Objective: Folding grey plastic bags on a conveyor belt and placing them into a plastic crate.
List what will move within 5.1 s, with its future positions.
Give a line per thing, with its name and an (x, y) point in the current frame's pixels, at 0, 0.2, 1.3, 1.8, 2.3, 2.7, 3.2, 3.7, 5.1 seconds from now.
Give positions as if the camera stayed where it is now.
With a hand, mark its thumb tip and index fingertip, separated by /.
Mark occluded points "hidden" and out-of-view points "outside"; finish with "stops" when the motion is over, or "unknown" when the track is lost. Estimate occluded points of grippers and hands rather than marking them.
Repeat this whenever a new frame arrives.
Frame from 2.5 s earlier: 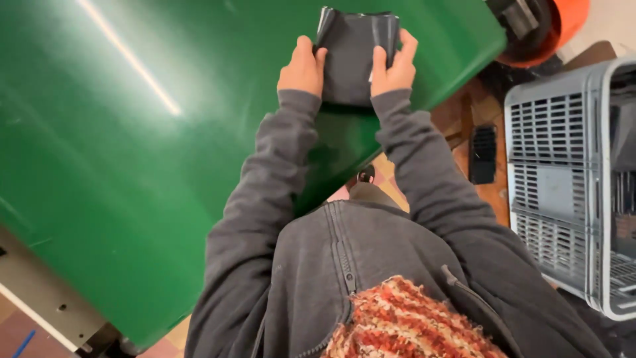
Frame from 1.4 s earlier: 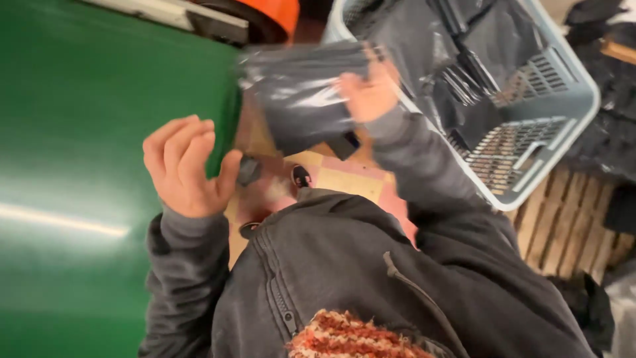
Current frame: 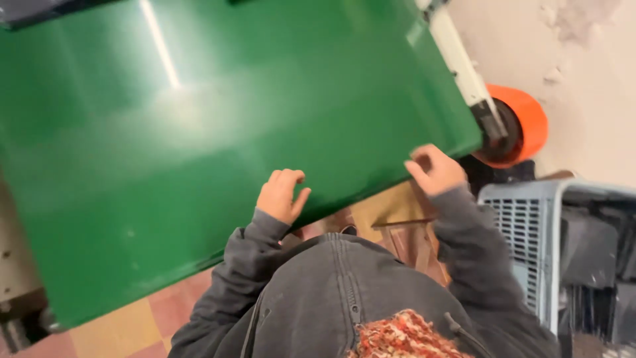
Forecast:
grey plastic bag: hidden outside (307, 112) (286, 87) (289, 80) (276, 104) (284, 113) (313, 113) (283, 68)
grey plastic bag: (45, 10) (45, 10) (45, 10) (45, 10) (45, 10) (45, 10) (45, 10) (45, 10) outside
left hand: (307, 190)/(302, 177) (298, 193)/(294, 180) (285, 222)/(285, 215) (201, 55)/(193, 49) (221, 47)/(197, 26) (176, 93)/(222, 79) (254, 164)/(243, 143) (283, 106)/(288, 125) (72, 149)/(61, 140)
right hand: (408, 163)/(414, 156) (374, 121)/(388, 102) (396, 145)/(396, 138) (336, 22)/(328, 25) (306, 14)/outside (316, 85)/(309, 78) (340, 121)/(332, 114) (317, 146)/(313, 143) (93, 138)/(80, 129)

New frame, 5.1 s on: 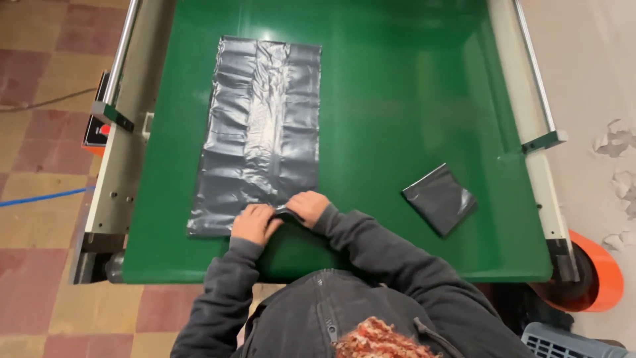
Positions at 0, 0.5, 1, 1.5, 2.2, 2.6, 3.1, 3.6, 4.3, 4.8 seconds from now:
grey plastic bag: (439, 200) (439, 200) (439, 200) (439, 200) (439, 200) (439, 200) (467, 219) (439, 214) outside outside
grey plastic bag: (258, 136) (300, 148) (301, 128) (294, 137) (325, 186) (343, 186) (508, 219) (494, 218) outside outside
left hand: (275, 221)/(270, 211) (253, 173)/(253, 169) (254, 97)/(246, 96) (232, 128)/(263, 134) (306, 214)/(302, 213) (324, 180)/(302, 178) (475, 199)/(460, 193) (459, 206)/(445, 191) (576, 307)/(588, 295) (534, 294)/(547, 285)
right hand: (294, 217)/(289, 207) (361, 181)/(362, 169) (326, 97)/(334, 81) (337, 137)/(334, 131) (319, 230)/(312, 222) (347, 200)/(347, 202) (502, 220)/(514, 215) (484, 216)/(495, 211) outside outside

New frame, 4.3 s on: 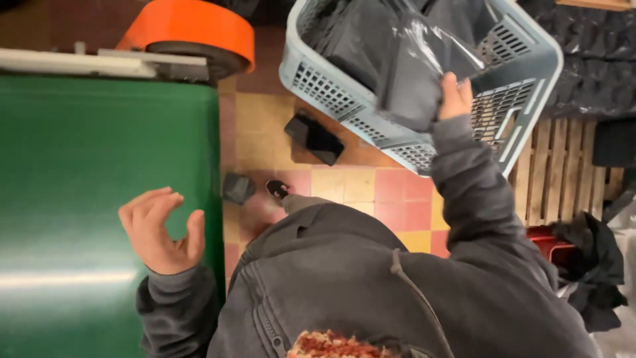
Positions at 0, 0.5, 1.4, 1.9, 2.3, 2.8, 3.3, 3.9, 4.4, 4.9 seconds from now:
grey plastic bag: (422, 75) (406, 58) hidden hidden hidden hidden hidden hidden hidden hidden
grey plastic bag: (419, 72) (401, 58) hidden hidden hidden hidden hidden hidden hidden hidden
grey plastic bag: hidden hidden outside outside outside outside outside outside outside (26, 246)
left hand: (196, 205)/(175, 197) (183, 225)/(164, 219) (165, 267)/(152, 264) (155, 242)/(124, 240) (180, 224)/(126, 211) (200, 235)/(154, 231) (29, 343)/(20, 340) outside outside (114, 262)/(97, 262)
right hand: (442, 79)/(443, 78) (410, 90)/(426, 90) (373, 80)/(365, 71) (56, 54)/(34, 6) (157, 78)/(166, 24) (161, 87)/(161, 69) (94, 69)/(116, 88) outside (9, 166)/outside (130, 201)/(92, 206)

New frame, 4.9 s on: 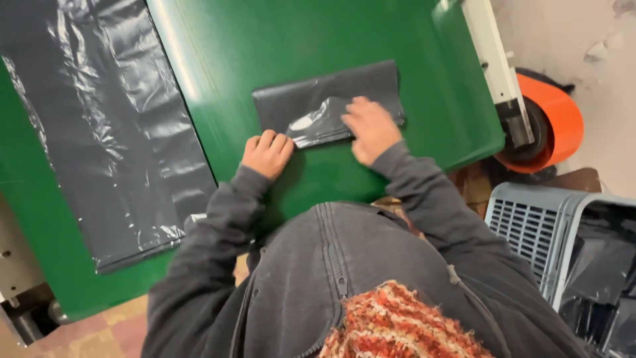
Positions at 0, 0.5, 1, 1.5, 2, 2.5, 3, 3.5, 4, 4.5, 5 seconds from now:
grey plastic bag: (326, 102) (341, 111) (356, 107) (346, 105) (346, 105) (346, 105) (346, 105) (346, 105) (346, 105) (346, 105) (360, 118)
grey plastic bag: (104, 124) (104, 124) (104, 124) (104, 124) (120, 149) (179, 110) (199, 108) (188, 129) (197, 143) (240, 136) (357, 114)
left hand: (287, 153)/(285, 142) (308, 97)/(311, 112) (326, 107)/(316, 103) (199, 244)/(159, 216) (160, 237)/(145, 221) (92, 139)/(88, 132) (88, 78)/(57, 70) (55, 145)/(112, 122) (173, 206)/(171, 200) (199, 137)/(183, 139) (326, 107)/(311, 103)
right hand: (356, 141)/(345, 122) (363, 134)/(364, 137) (316, 125)/(316, 105) (245, 193)/(227, 149) (181, 217)/(170, 208) (217, 88)/(222, 80) (184, 45)/(180, 19) (209, 119)/(193, 115) (202, 201)/(173, 182) (257, 145)/(260, 152) (374, 110)/(392, 97)

